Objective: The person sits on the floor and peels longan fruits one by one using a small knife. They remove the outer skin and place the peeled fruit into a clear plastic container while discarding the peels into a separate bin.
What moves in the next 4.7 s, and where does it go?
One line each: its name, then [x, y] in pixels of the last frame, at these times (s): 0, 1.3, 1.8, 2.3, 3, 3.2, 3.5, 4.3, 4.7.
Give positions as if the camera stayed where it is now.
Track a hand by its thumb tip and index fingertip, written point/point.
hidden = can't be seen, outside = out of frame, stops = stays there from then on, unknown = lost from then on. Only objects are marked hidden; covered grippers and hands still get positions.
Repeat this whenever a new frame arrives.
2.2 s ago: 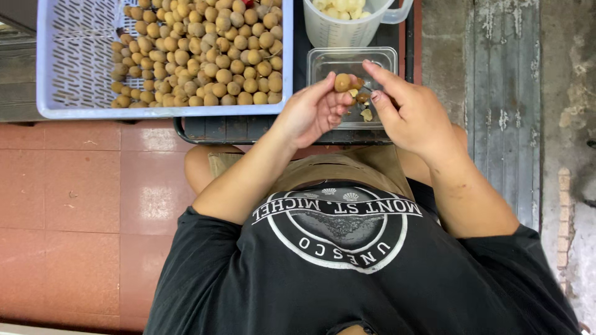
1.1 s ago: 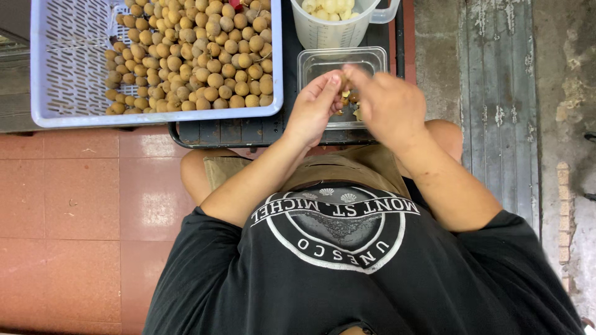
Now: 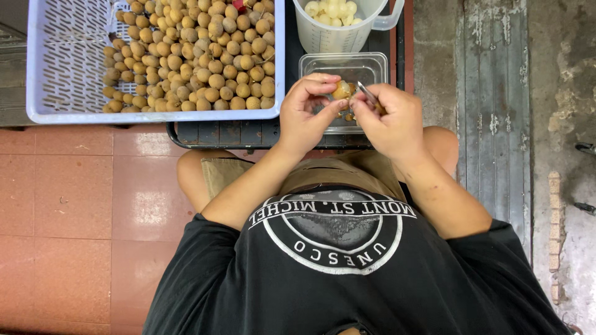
small metal knife: [368, 94] [349, 86] [344, 88] [351, 93] [353, 101] [348, 99] [345, 97] hidden hidden
left hand: [341, 101]/[331, 87] [334, 93]/[331, 71] [329, 82]/[342, 81] [342, 93]/[342, 81] [339, 81]/[329, 109] [331, 71]/[336, 105] [329, 70]/[338, 106] [345, 99]/[350, 76] [343, 98]/[351, 78]
right hand: [355, 103]/[358, 101] [356, 96]/[353, 85] [352, 103]/[353, 93] [358, 101]/[362, 95] [358, 107]/[359, 105] [353, 101]/[344, 104] [352, 97]/[347, 108] [367, 106]/[352, 82] [366, 108]/[349, 86]

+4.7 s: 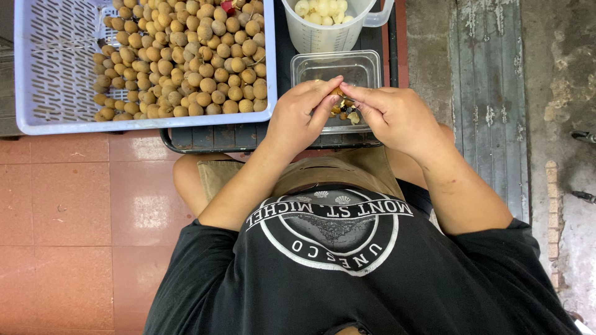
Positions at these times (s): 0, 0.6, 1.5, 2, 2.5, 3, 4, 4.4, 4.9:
small metal knife: hidden [356, 88] [349, 97] hidden hidden hidden [349, 94] [346, 95] hidden
longan fruit: hidden hidden hidden hidden hidden hidden [321, 71] [331, 82] [331, 80]
left hand: [334, 97]/[341, 76] [330, 90]/[332, 79] [326, 96]/[335, 79] [329, 90]/[333, 80] [324, 85]/[326, 72] [270, 64]/[280, 52] [309, 78]/[323, 54] [323, 81]/[336, 65] [327, 81]/[335, 67]
right hand: [357, 106]/[340, 85] [360, 95]/[350, 75] [354, 102]/[340, 83] [351, 99]/[339, 77] [356, 95]/[342, 74] outside [354, 98]/[339, 64] [356, 101]/[334, 69] [352, 96]/[335, 73]

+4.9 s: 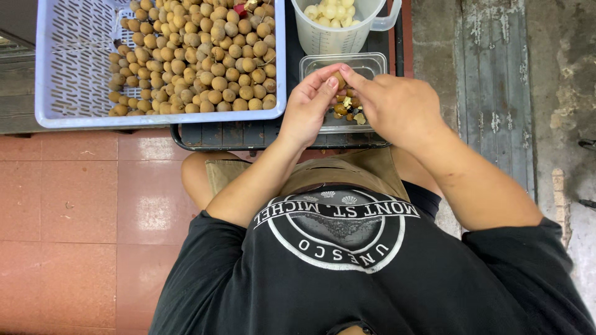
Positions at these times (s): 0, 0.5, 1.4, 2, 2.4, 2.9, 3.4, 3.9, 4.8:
small metal knife: hidden hidden [344, 86] [349, 84] [347, 82] [350, 90] [356, 94] [348, 101] [343, 103]
longan fruit: [338, 80] [342, 73] [344, 102] [334, 75] [335, 76] [339, 84] [340, 90] [340, 99] [334, 98]
left hand: [334, 81]/[342, 67] [337, 72]/[343, 66] [338, 94]/[346, 76] [329, 84]/[333, 62] [331, 87]/[332, 64] [335, 89]/[340, 79] [339, 93]/[340, 82] [333, 78]/[334, 105] [325, 76]/[338, 106]
right hand: [358, 95]/[342, 71] [358, 88]/[347, 64] [364, 81]/[351, 65] [357, 95]/[355, 90] [352, 92]/[352, 88] [351, 100]/[360, 93] [355, 99]/[363, 93] [355, 108]/[356, 100] [346, 106]/[342, 117]

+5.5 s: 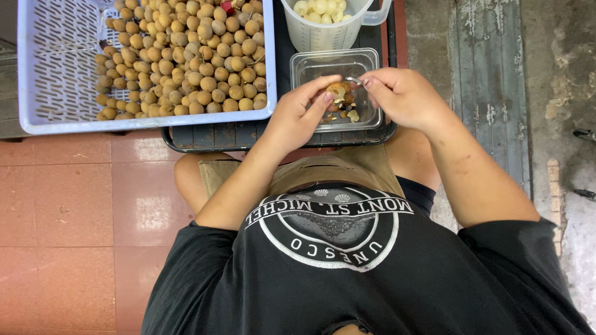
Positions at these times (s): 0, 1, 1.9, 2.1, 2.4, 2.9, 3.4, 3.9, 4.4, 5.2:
small metal knife: [354, 80] [357, 81] hidden hidden hidden outside [360, 72] [324, 90] [335, 97] [349, 99]
longan fruit: [335, 92] [323, 81] [328, 83] [329, 92] [329, 97] hidden hidden hidden hidden hidden
longan fruit: hidden hidden hidden hidden hidden hidden hidden [234, 48] [315, 86] [332, 90]
left hand: [329, 98]/[336, 81] [314, 85]/[323, 67] [324, 87]/[322, 68] [322, 88]/[320, 68] [317, 84]/[316, 70] [244, 64]/[250, 56] [234, 68]/[231, 62] [231, 58]/[225, 37] [305, 84]/[319, 69] [326, 89]/[332, 87]
right hand: [365, 85]/[358, 90] [362, 88]/[354, 72] [347, 99]/[330, 71] [352, 101]/[329, 81] [353, 100]/[334, 86] [367, 2]/outside [365, 81]/[360, 58] [338, 103]/[326, 94] [342, 103]/[321, 74] [342, 98]/[331, 81]

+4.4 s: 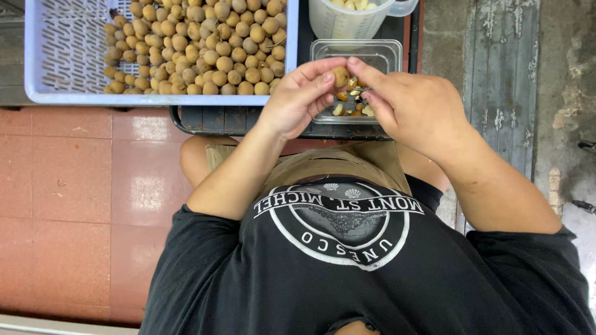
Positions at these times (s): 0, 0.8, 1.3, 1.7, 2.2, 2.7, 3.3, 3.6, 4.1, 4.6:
small metal knife: [361, 89] [371, 93] [376, 95] [369, 85] [362, 80] [358, 90] [358, 92] [358, 94] [355, 97] [375, 84]
longan fruit: [339, 76] [353, 83] [353, 90] [350, 73] [349, 74] [347, 86] [352, 92] [349, 94] [346, 94] [352, 84]
left hand: [330, 74]/[345, 59] [348, 82]/[353, 80] [348, 93]/[355, 76] [343, 82]/[346, 63] [345, 87]/[343, 68] [340, 79]/[352, 83] [347, 77]/[351, 83] [342, 72]/[343, 102] [340, 70]/[349, 102] [352, 85]/[354, 82]
right hand: [368, 96]/[350, 64] [366, 92]/[356, 73] [381, 104]/[381, 86] [375, 96]/[373, 88] [367, 91]/[366, 83] [360, 99]/[367, 94] [366, 100]/[373, 96] [365, 101]/[367, 94] [361, 97]/[354, 112] [386, 87]/[379, 85]

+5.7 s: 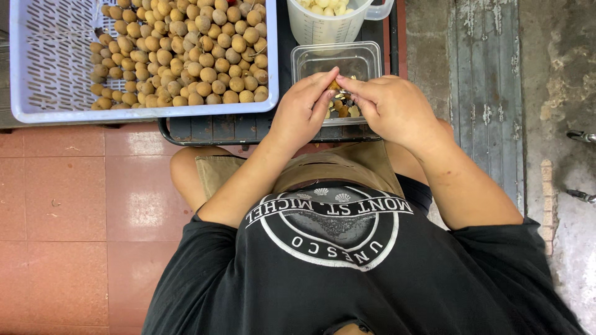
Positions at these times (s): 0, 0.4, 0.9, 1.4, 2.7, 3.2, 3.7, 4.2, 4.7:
longan fruit: [334, 85] [334, 87] [327, 76] [334, 83] [340, 98] [334, 92] [353, 31] hidden hidden
left hand: [332, 93]/[337, 70] [327, 89]/[335, 73] [319, 81]/[324, 60] [328, 87]/[334, 69] [333, 96]/[335, 82] [323, 82]/[310, 76] [323, 87]/[332, 75] [212, 72]/[183, 74] [282, 73]/[292, 47]
right hand: [355, 97]/[337, 79] [354, 96]/[341, 79] [355, 96]/[342, 82] [356, 99]/[336, 73] [363, 110]/[341, 86] [357, 105]/[336, 83] [367, 48]/[363, 24] [353, 35]/[345, 10] [345, 94]/[326, 68]

